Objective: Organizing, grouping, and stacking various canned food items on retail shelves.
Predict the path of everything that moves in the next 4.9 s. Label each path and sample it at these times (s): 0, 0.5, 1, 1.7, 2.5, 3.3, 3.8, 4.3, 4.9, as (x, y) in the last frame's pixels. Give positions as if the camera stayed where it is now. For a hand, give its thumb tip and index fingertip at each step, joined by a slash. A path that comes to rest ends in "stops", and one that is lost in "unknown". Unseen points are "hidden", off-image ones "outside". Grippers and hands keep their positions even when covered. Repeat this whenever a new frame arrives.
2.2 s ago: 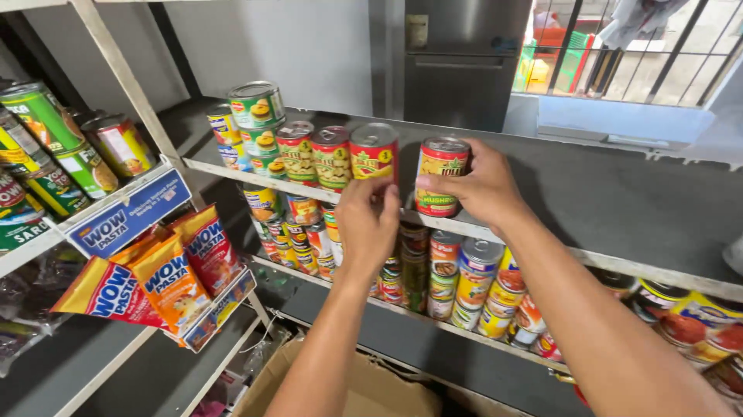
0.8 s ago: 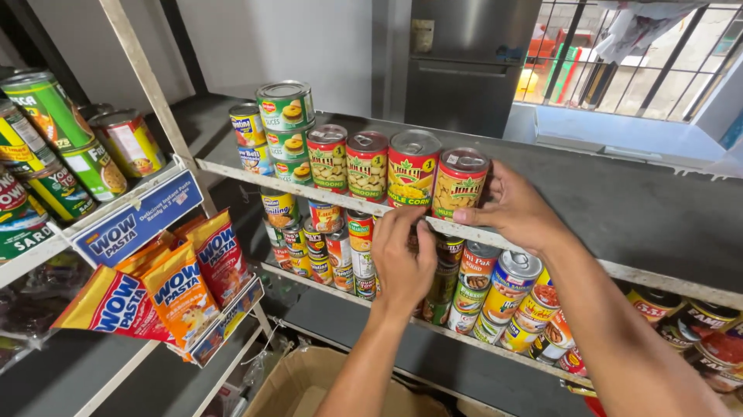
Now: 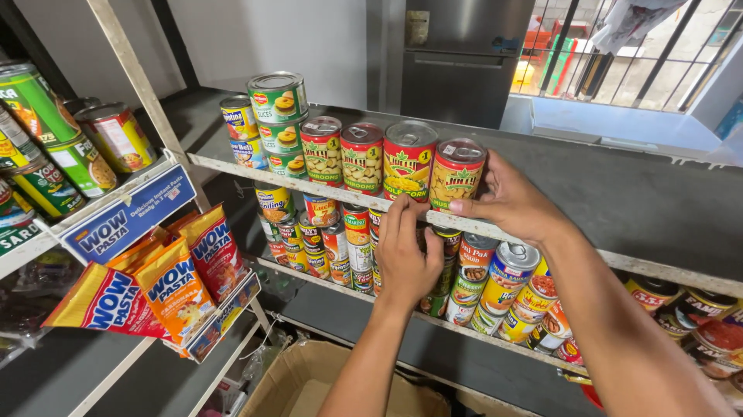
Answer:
red Jolly mushroom can: (456, 175) (461, 174) (485, 145) (320, 69) (336, 98) (342, 118) (337, 117) stops
left hand: (427, 229)/(423, 205) (423, 238)/(424, 203) (393, 237)/(405, 196) (266, 144)/(269, 125) (283, 162)/(281, 125) (289, 148)/(293, 129) (293, 148)/(289, 128) (280, 140)/(262, 107) (561, 235)/(505, 246)
right hand: (453, 210)/(455, 155) (459, 209)/(463, 153) (464, 169)/(491, 132) (308, 89)/(331, 35) (324, 112)/(341, 88) (322, 115)/(327, 109) (316, 112)/(322, 110) (326, 91)/(343, 84) (639, 148)/(667, 217)

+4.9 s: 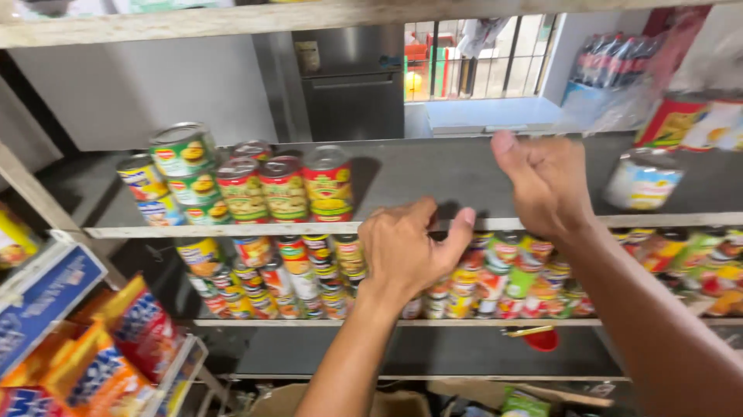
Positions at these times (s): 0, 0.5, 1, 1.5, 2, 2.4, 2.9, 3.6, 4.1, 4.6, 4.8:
red Jolly whole corn can: (670, 123) (670, 123) (670, 123) (670, 123) (694, 117) (687, 126) (684, 124) (696, 124) (708, 129) outside outside
red Jolly cream corn can: (717, 123) (717, 123) (717, 123) (717, 123) (730, 115) (715, 122) (742, 123) outside outside outside outside
left hand: (467, 213)/(430, 233) (586, 223)/(546, 205) (590, 230)/(545, 209) (731, 232)/(713, 224) outside/(693, 92) outside/(697, 109) outside/(690, 111) outside/(707, 108) outside/(706, 117) outside outside
right hand: (501, 137)/(533, 182) outside/(730, 176) (699, 194)/(713, 200) (729, 209)/(740, 206) outside outside outside outside outside outside outside

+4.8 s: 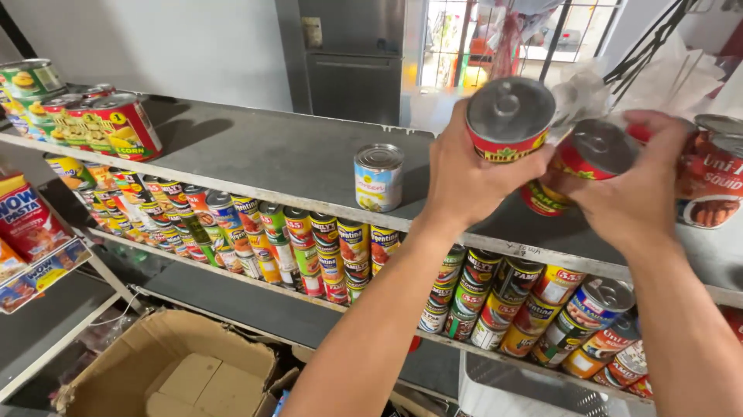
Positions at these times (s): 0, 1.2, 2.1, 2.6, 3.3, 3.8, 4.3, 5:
red Jolly whole corn can: (509, 130) (73, 214) (25, 105) (21, 83) outside (27, 70) (99, 84) (180, 136)
red Jolly cream corn can: (580, 167) (170, 185) (183, 136) (198, 128) (189, 110) (180, 109) (97, 90) (97, 90)
left hand: (548, 152)/(504, 97) outside/(39, 166) outside/(4, 73) outside outside outside/(6, 36) (71, 73)/(94, 44) (144, 99)/(161, 93)
right hand: (549, 173)/(634, 126) (86, 148)/(143, 138) (145, 127)/(162, 102) (178, 108)/(193, 96) (182, 127)/(188, 95) (173, 131)/(171, 97) (72, 97)/(89, 51) (162, 152)/(179, 118)

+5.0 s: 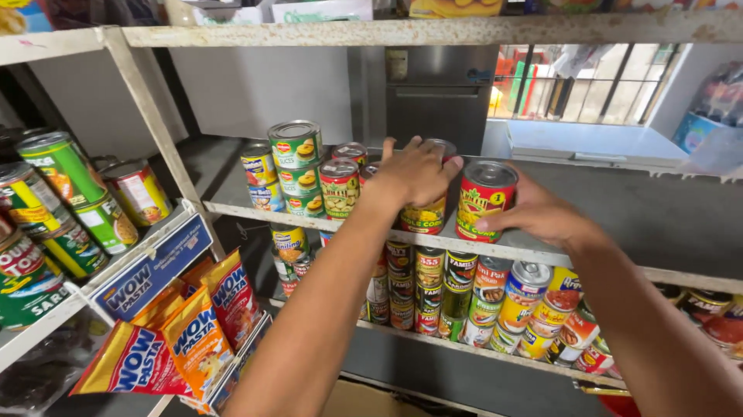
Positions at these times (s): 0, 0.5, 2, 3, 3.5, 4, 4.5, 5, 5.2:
red Jolly whole corn can: (484, 200) (481, 167) (441, 144) (437, 158) stops
left hand: (458, 159)/(440, 147) (448, 163)/(434, 151) (453, 157)/(437, 130) (462, 148)/(440, 130) (627, 228)/(617, 214) outside outside outside unknown
right hand: (481, 224)/(475, 177) (471, 185)/(485, 151) (435, 165)/(429, 141) (474, 230)/(493, 196) (613, 313)/(592, 271) outside outside outside outside

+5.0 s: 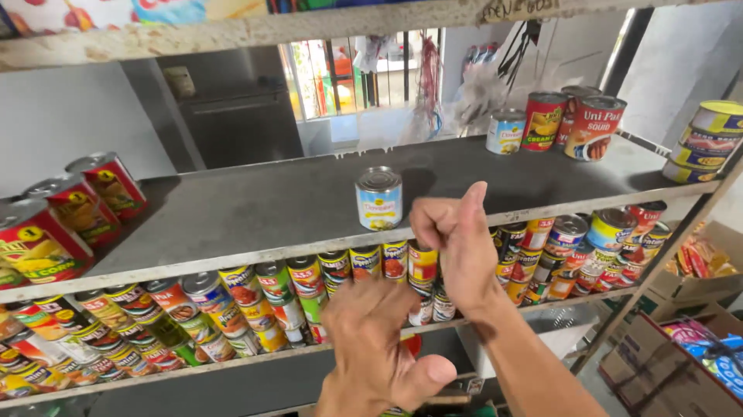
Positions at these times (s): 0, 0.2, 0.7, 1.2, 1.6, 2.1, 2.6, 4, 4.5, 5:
red Jolly cream corn can: (542, 122) (542, 122) (542, 122) (542, 122) (556, 123) (527, 152) (543, 130) (183, 248) (67, 189) (15, 170)
small light-blue and white can: (505, 132) (505, 132) (505, 132) (509, 133) (514, 130) (485, 173) (500, 165) hidden hidden hidden
left hand: (451, 359)/(409, 314) (603, 321)/(555, 208) (612, 148)/(599, 109) (544, 135)/(496, 109) (557, 124)/(510, 112) (540, 169)/(494, 151) (537, 170)/(517, 125) (191, 311)/(112, 234) (76, 244)/(22, 174) (8, 200)/(6, 155)
right hand: (486, 194)/(449, 246) (499, 162)/(427, 188) (669, 110)/(606, 137) (577, 112)/(562, 70) (569, 134)/(557, 88) (550, 160)/(533, 116) (533, 139)/(551, 104) (142, 263)/(158, 204) outside/(19, 167) outside

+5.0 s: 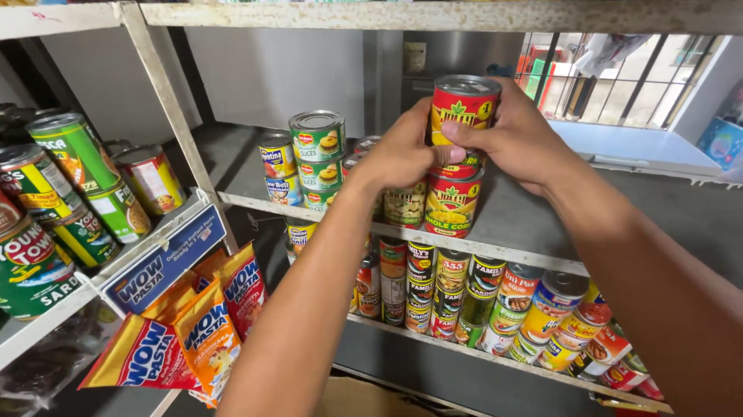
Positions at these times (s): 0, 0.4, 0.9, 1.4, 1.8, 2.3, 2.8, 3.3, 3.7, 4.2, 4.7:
small light-blue and white can: outside outside outside outside outside outside (634, 226) (515, 212) (514, 214) (515, 208) (515, 208)
left hand: (465, 153)/(459, 107) (462, 156)/(455, 113) (458, 173)/(416, 81) (662, 185)/(672, 148) outside outside (629, 248)/(602, 195) (499, 257)/(492, 207) (489, 257)/(497, 227) (688, 234)/(685, 217) outside
right hand: (449, 123)/(463, 85) (445, 128)/(458, 93) (456, 159)/(475, 111) (660, 182)/(678, 149) outside outside (638, 244)/(648, 206) (509, 223)/(527, 189) (527, 249)/(526, 197) (714, 224)/(736, 200) outside

